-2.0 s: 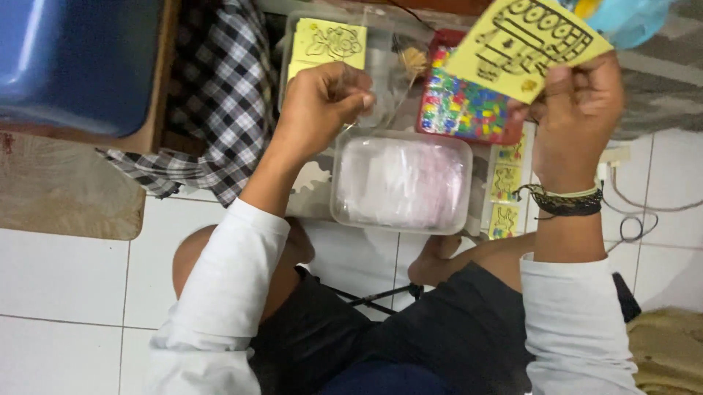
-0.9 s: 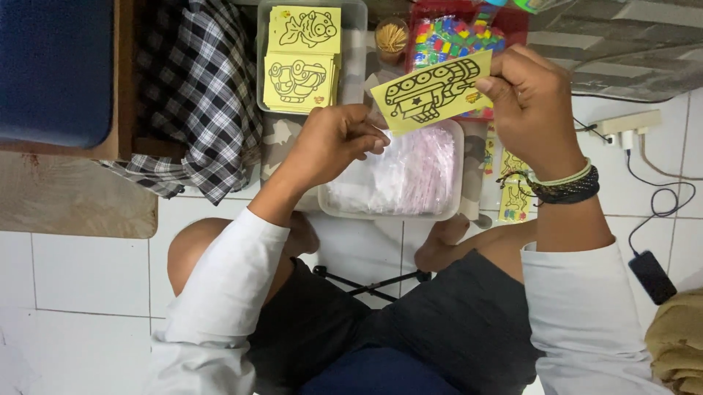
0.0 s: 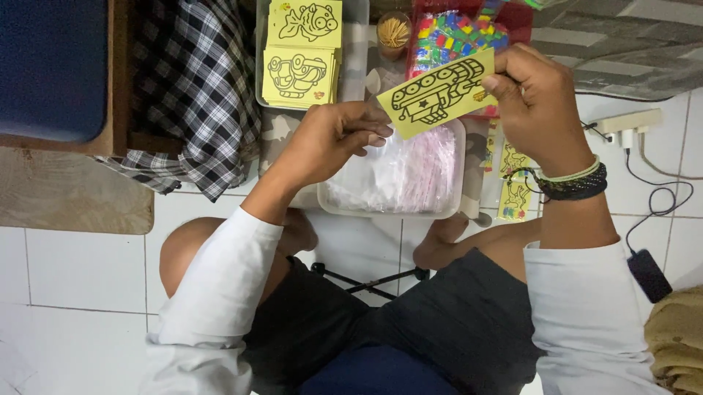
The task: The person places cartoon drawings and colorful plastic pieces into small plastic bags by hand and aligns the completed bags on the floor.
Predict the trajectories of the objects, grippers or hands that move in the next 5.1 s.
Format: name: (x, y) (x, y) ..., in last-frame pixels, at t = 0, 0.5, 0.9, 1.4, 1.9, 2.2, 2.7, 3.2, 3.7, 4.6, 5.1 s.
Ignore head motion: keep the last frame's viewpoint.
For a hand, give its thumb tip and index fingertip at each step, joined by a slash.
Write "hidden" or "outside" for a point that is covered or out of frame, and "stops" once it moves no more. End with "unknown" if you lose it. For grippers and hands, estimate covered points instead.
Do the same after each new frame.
yellow tank drawing card: (437, 93) (404, 112) (387, 125) (388, 74) (362, 58) (357, 59) (359, 57) (369, 69) (378, 80) (391, 98) (392, 101)
small clear zip bag: (377, 101) (386, 108) (396, 106) (401, 54) (372, 39) (367, 40) (369, 37) (381, 45) (393, 56) (404, 85) (403, 84)
strip of colorful pieces: hidden hidden hidden hidden hidden hidden (453, 63) (488, 26) (481, 18) (459, 74) (430, 82)
left hand: (372, 139)/(384, 126) (382, 136)/(387, 125) (401, 109)/(409, 95) (369, 87)/(373, 75) (343, 75)/(345, 62) (339, 74)/(342, 60) (344, 74)/(345, 62) (354, 85)/(357, 73) (361, 95)/(359, 86) (368, 112)/(370, 98) (371, 117)/(368, 106)
right hand: (488, 82)/(486, 80) (447, 92)/(455, 88) (418, 111)/(422, 101) (463, 39)/(465, 34) (448, 91)/(448, 73) (444, 98)/(438, 70) (466, 55)/(460, 46) (494, 28)/outside (484, 28)/outside (449, 80)/(426, 69) (443, 75)/(421, 64)

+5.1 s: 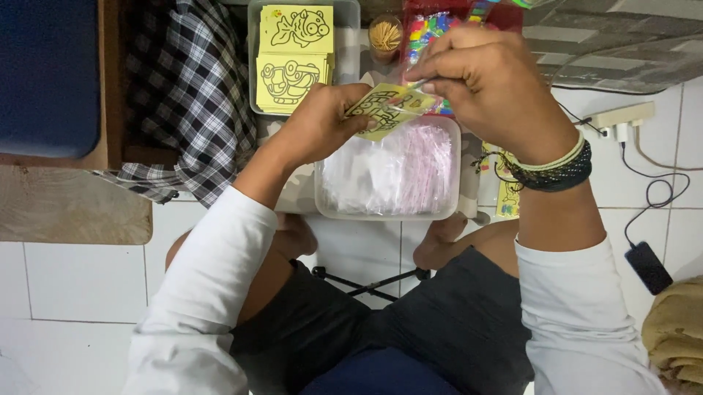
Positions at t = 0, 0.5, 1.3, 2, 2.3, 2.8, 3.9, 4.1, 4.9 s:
yellow tank drawing card: (388, 110) (386, 107) (333, 53) (287, 41) (278, 33) (307, 45) (377, 98) (375, 98) (365, 91)
small clear zip bag: (398, 94) (398, 88) (340, 34) (290, 18) (281, 16) (311, 23) (386, 75) (383, 75) (367, 68)
strip of colorful pieces: (423, 92) (400, 107) (348, 71) (300, 60) (291, 53) (321, 65) (390, 111) (391, 110) (384, 106)
wooden toothpick: hidden hidden hidden hidden (381, 26) (409, 17) (411, 38) (406, 49) (388, 85)
left hand: (367, 127)/(364, 116) (368, 124)/(372, 113) (325, 71)/(328, 58) (277, 66)/(275, 46) (268, 56)/(264, 42) (298, 68)/(296, 50) (364, 116)/(369, 97) (364, 117)/(371, 99) (363, 106)/(367, 76)
right hand: (435, 85)/(414, 76) (428, 71)/(421, 72) (444, 30)/(438, 21) (374, 37)/(380, 28) (390, 23)/(382, 14) (414, 16)/outside (407, 59)/(407, 46) (393, 66)/(394, 57) (400, 58)/(402, 57)

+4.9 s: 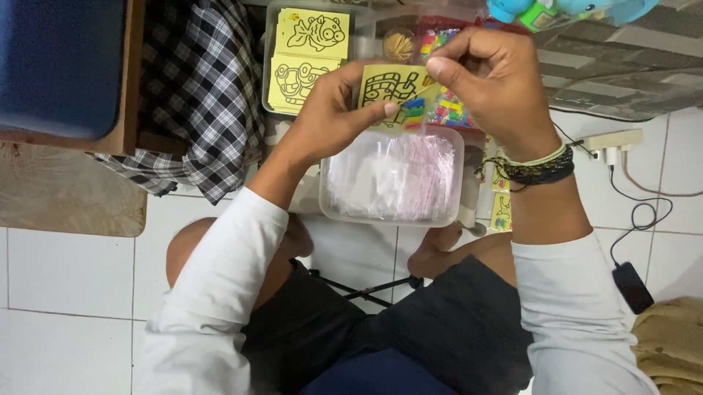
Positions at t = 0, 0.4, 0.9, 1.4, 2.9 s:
strip of colorful pieces: (413, 112) (404, 112) (402, 115) (401, 110) (397, 109)
left hand: (392, 110)/(398, 82) (376, 71)/(389, 70) (365, 61)/(370, 47) (360, 57)/(365, 40) (371, 77)/(376, 52)
right hand: (433, 67)/(435, 66) (424, 73)/(419, 77) (426, 66)/(421, 79) (432, 63)/(421, 76) (417, 82)/(418, 56)

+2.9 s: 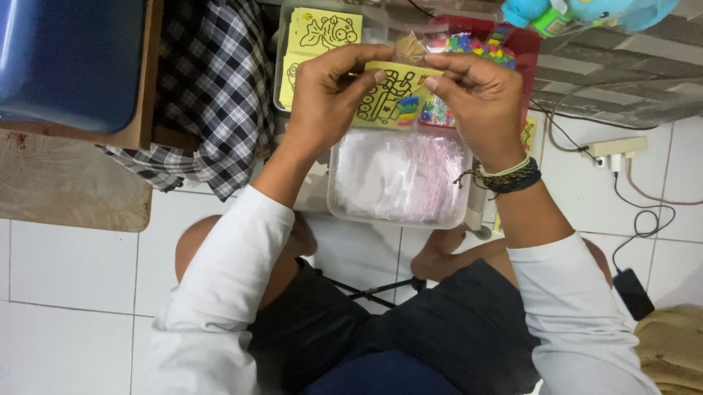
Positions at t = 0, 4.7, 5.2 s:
yellow tank drawing card: (393, 94) (469, 206) (478, 199)
small clear zip bag: (400, 81) (471, 205) (481, 199)
right hand: (429, 84)/(430, 58) (450, 195)/(466, 178) (458, 197)/(488, 192)

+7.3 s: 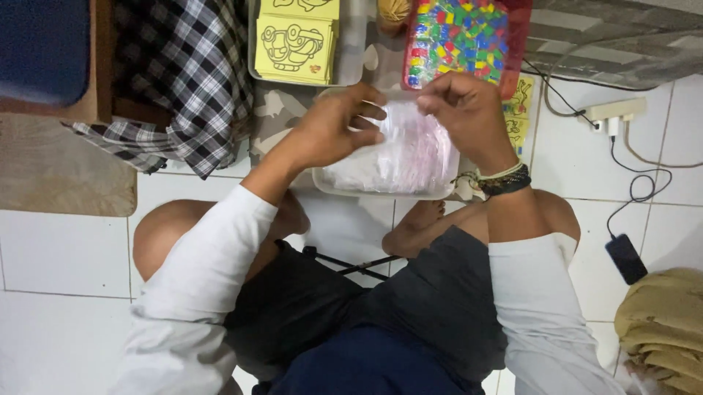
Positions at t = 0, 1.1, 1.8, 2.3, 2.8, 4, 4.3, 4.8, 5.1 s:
small clear zip bag: (398, 121) (395, 103) outside outside outside (378, 61) (380, 63) (385, 64) (402, 77)
yellow car drawing card: (293, 48) (293, 48) (293, 48) (288, 44) (394, 5) (440, 49) (434, 58) (420, 58) (395, 83)
left hand: (374, 140)/(380, 105) (372, 113)/(377, 105) (228, 1)/outside outside (273, 20)/(270, 9) (381, 89)/(373, 90) (382, 91)/(386, 82) (386, 86)/(387, 86) (392, 85)/(393, 80)
right hand: (421, 105)/(422, 100) (411, 99)/(415, 96) (316, 54)/(325, 11) (310, 41)/(311, 16) (433, 13)/(444, 3) (485, 39)/(482, 27) (478, 46)/(476, 26) (468, 49)/(483, 36) (427, 75)/(434, 63)

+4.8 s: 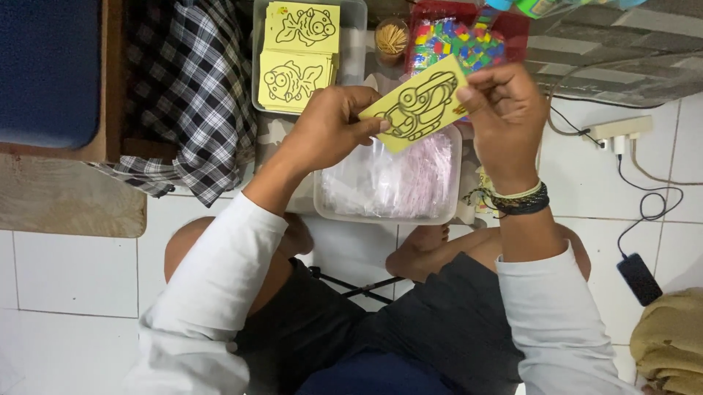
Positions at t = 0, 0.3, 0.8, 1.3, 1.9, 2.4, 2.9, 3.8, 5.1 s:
small clear zip bag: (382, 101) (398, 113) (397, 114) (381, 76) (365, 73) (368, 71) (395, 79) (419, 93) (273, 10)
yellow car drawing card: (415, 104) (392, 127) (385, 132) (369, 100) (350, 93) (355, 92) (383, 103) (408, 112) (238, 26)
strip of colorful pieces: hidden hidden hidden hidden hidden hidden (535, 28) (438, 95) (275, 40)
left hand: (383, 127)/(384, 126) (389, 125)/(390, 120) (381, 135)/(389, 117) (355, 104)/(354, 91) (338, 99)/(333, 89) (341, 97)/(336, 87) (367, 108)/(360, 104) (388, 119)/(389, 110) (263, 44)/(253, 19)
right hand: (461, 93)/(474, 82) (423, 117)/(429, 107) (423, 114)/(428, 111) (473, 78)/(470, 67) (468, 88)/(457, 84) (484, 88)/(482, 85) (546, 27)/(562, 17) (449, 89)/(463, 63) (378, 14)/(389, 22)

